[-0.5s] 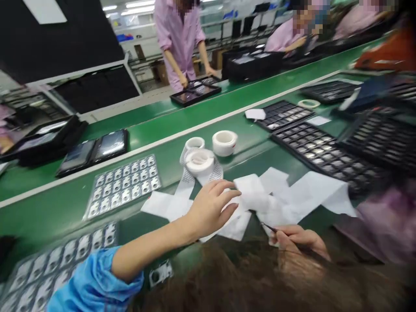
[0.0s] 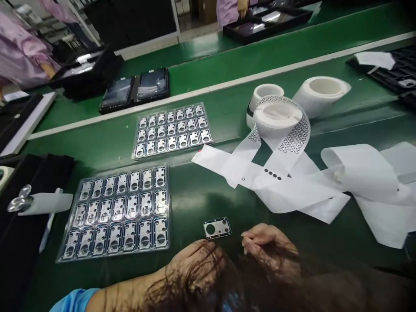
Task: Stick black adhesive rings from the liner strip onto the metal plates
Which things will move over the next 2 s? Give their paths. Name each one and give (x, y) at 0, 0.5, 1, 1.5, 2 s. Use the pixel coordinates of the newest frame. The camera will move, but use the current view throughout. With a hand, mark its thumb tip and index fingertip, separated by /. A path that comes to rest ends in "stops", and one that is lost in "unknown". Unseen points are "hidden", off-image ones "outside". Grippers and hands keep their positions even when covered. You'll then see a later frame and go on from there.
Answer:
black tweezers: (270, 249) (262, 249) (269, 257) (269, 257) (272, 260)
right hand: (247, 238)/(254, 247) (239, 239)/(243, 245) (249, 261)/(236, 249) (250, 258)/(238, 250) (249, 260)/(237, 253)

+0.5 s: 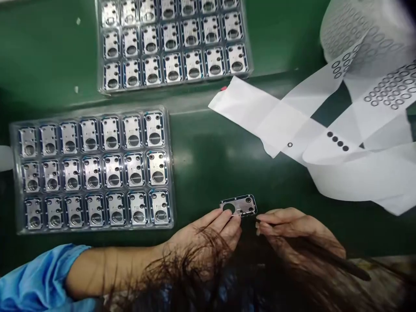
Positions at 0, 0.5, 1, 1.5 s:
right hand: (269, 224)/(277, 234) (269, 240)/(261, 233) (272, 239)/(264, 235) (268, 238)/(261, 236)

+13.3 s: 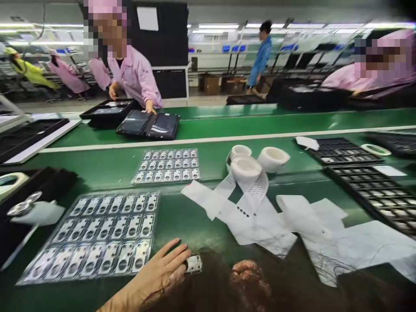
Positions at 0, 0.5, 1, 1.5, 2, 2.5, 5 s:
black tweezers: hidden hidden (279, 196) (274, 195) (274, 194) (273, 194) (233, 270)
metal plate with holes: hidden hidden (191, 264) (191, 264) (191, 264) (191, 264) (198, 271)

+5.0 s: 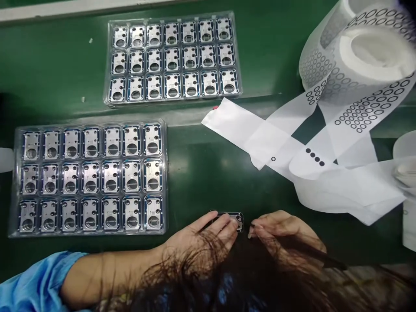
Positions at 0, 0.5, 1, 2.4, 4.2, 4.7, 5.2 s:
black tweezers: (302, 249) (300, 247) (299, 246) (298, 248) hidden hidden (283, 246)

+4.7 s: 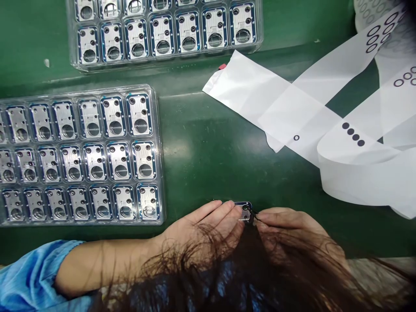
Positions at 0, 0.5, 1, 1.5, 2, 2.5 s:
black tweezers: hidden (300, 245) (295, 242) outside hidden outside
metal plate with holes: (234, 212) (233, 212) (233, 211) (231, 208) (242, 218) (265, 237)

